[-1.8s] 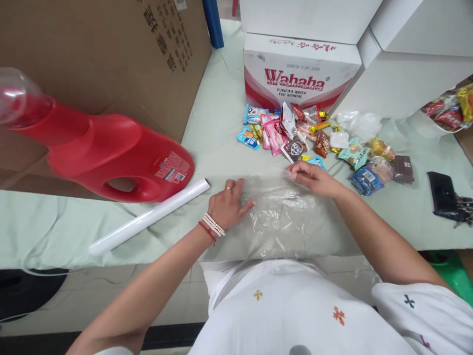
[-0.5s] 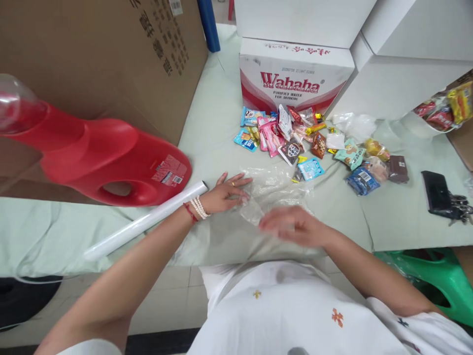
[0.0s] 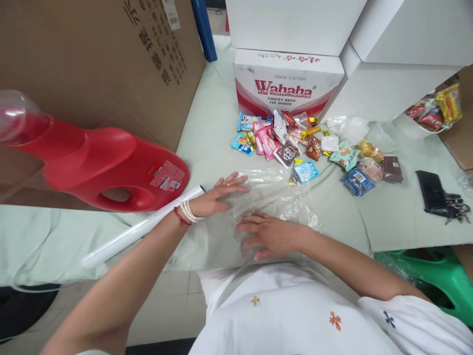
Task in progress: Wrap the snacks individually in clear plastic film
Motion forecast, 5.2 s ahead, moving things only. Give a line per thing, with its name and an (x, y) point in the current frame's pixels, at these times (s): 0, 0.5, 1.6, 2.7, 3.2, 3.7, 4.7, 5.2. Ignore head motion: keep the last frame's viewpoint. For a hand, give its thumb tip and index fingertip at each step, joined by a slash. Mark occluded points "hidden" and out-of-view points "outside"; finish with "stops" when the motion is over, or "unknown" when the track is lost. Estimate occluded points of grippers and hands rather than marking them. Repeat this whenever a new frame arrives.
clear plastic film sheet: (273, 205) (275, 206) (272, 213) (272, 213) (272, 213) (272, 213) (273, 211) (268, 197)
dark brown snack packet with white logo: (287, 154) (287, 154) (271, 206) stops
clear snack packet with red ends: (300, 121) (300, 121) (300, 121) (301, 122) (286, 188) (269, 207) (278, 200) (278, 200)
left hand: (230, 206)/(249, 192) (251, 208)/(251, 193) (259, 220)/(252, 191) (256, 221)/(248, 194) (258, 224)/(244, 192) (258, 224)/(245, 192) (247, 259)/(256, 234) (234, 192)/(232, 192)
right hand: (256, 262)/(243, 251) (250, 258)/(241, 247) (272, 215)/(264, 196) (302, 117)/(308, 119) (293, 178)/(297, 180) (275, 218)/(263, 196) (306, 239)/(299, 227) (308, 190)/(306, 194)

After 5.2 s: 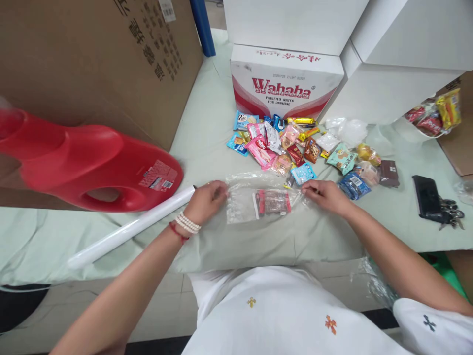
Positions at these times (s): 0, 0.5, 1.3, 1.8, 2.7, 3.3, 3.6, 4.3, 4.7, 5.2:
clear plastic film sheet: (262, 199) (259, 198) (267, 203) (268, 205) (278, 200) (271, 211) (273, 215) (356, 200) (380, 196) (385, 193)
dark brown snack packet with white logo: (268, 204) hidden hidden (265, 207) (277, 201) (270, 213) (272, 218) (352, 201) (377, 197) (385, 193)
clear snack packet with red ends: (273, 202) (276, 201) (272, 200) (270, 204) (278, 200) (270, 212) (273, 216) (353, 201) (377, 198) (382, 196)
left hand: (227, 194)/(226, 193) (268, 214)/(280, 203) (263, 218)/(275, 212) (250, 206)/(245, 208) (275, 203)/(265, 185) (272, 202)/(270, 198) (277, 207)/(273, 204) (268, 207)/(263, 207) (253, 218)/(244, 218) (243, 221)/(233, 223)
right hand: (303, 194)/(302, 197) (272, 176)/(266, 166) (284, 209)/(267, 207) (282, 214)/(265, 212) (290, 199)/(286, 202) (281, 206)/(274, 206) (286, 205)/(278, 206) (365, 206)/(358, 193) (389, 188)/(379, 186) (367, 147)/(359, 147)

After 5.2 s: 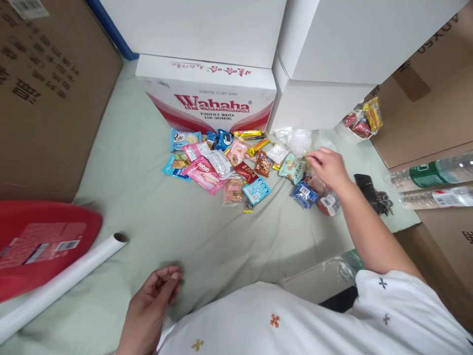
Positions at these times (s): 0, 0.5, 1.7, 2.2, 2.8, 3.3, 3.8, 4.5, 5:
clear plastic film sheet: (277, 152) (268, 185) (234, 227) (236, 229) (227, 229) (222, 225) (219, 227) (222, 222) (228, 229)
left hand: (182, 270)/(178, 269) (198, 265)/(196, 263) (234, 236)/(234, 240) (212, 235)/(219, 235) (202, 241)/(203, 243) (197, 231)/(201, 237) (194, 234)/(215, 238) (195, 236)/(212, 231) (217, 242)/(216, 245)
right hand: (311, 159)/(306, 158) (267, 179)/(275, 185) (233, 234)/(237, 232) (258, 217)/(260, 217) (255, 216)/(257, 212) (257, 221)/(257, 216) (248, 228)/(247, 224) (241, 233)/(246, 235) (235, 232)/(239, 228)

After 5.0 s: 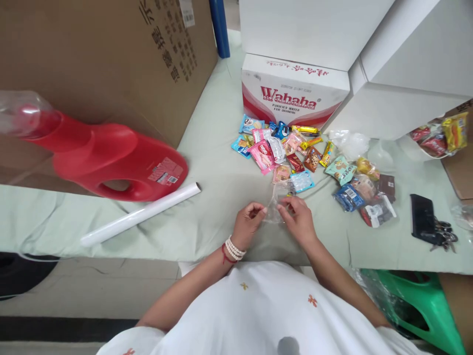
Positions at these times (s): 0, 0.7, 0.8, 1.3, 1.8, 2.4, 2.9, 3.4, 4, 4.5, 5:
left hand: (268, 209)/(264, 213) (260, 204)/(263, 207) (261, 205)/(263, 209) (264, 211)/(267, 210) (269, 210)/(268, 211) (271, 209)/(268, 213) (273, 214)/(267, 212) (266, 211)/(264, 215) (272, 213)/(271, 219) (271, 213)/(271, 220) (265, 210)/(265, 217)
right hand: (282, 206)/(284, 205) (272, 211)/(272, 211) (264, 211)/(264, 211) (270, 206)/(270, 211) (266, 212)/(267, 216) (269, 215)/(272, 219) (275, 217)/(276, 217) (276, 218)/(276, 218) (272, 217)/(271, 217) (273, 216)/(272, 218) (286, 208)/(289, 212)

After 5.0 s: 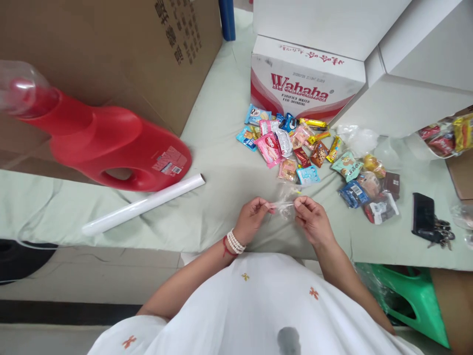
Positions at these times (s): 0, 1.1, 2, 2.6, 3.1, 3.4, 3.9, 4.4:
clear plastic film sheet: (285, 202) (289, 201) (282, 195) (273, 218) (271, 216) (276, 211) (258, 215) (258, 215)
light blue snack packet: (307, 175) (307, 175) (307, 175) (307, 175) (307, 175) (307, 175) (307, 175) (309, 184)
left hand: (271, 204)/(271, 211) (281, 210)/(274, 219) (243, 178)/(246, 191) (246, 199)/(245, 196) (239, 188)/(242, 198) (253, 197)/(248, 186) (231, 221)/(241, 201) (250, 219)/(258, 202)
right hand: (294, 202)/(296, 206) (298, 196)/(296, 204) (324, 203)/(319, 207) (318, 210)/(314, 203) (308, 199)/(306, 202) (315, 197)/(319, 185) (322, 207)/(314, 195) (315, 191)/(310, 180)

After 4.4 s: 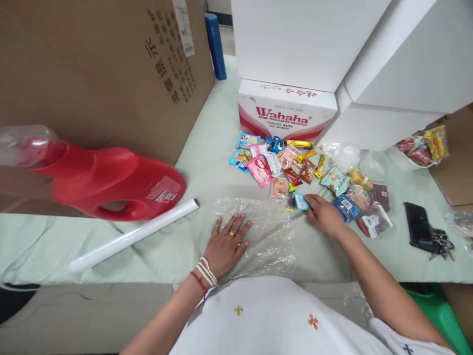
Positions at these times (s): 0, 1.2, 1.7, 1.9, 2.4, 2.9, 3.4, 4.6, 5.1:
clear plastic film sheet: (255, 237) (255, 237) (254, 229) (254, 220) (253, 224) (248, 233) (251, 231) (412, 177) (381, 166)
white snack packet: (273, 164) (273, 164) (273, 164) (273, 164) (257, 231) (249, 232) (248, 230) (411, 177) (381, 167)
light blue snack packet: (302, 201) (306, 192) stops
left hand: (245, 242)/(252, 223) (226, 254)/(237, 227) (223, 252)/(226, 256) (225, 218)/(223, 214) (246, 240)/(254, 229) (222, 240)/(227, 241) (236, 234)/(237, 236) (253, 247)/(256, 234) (246, 246)/(247, 236)
right hand: (308, 207)/(303, 196) (274, 259)/(262, 242) (288, 257)/(285, 261) (290, 227)/(288, 227) (257, 207)/(256, 204) (265, 245)/(245, 244) (262, 242)/(249, 247) (390, 186)/(391, 177) (396, 152)/(394, 167)

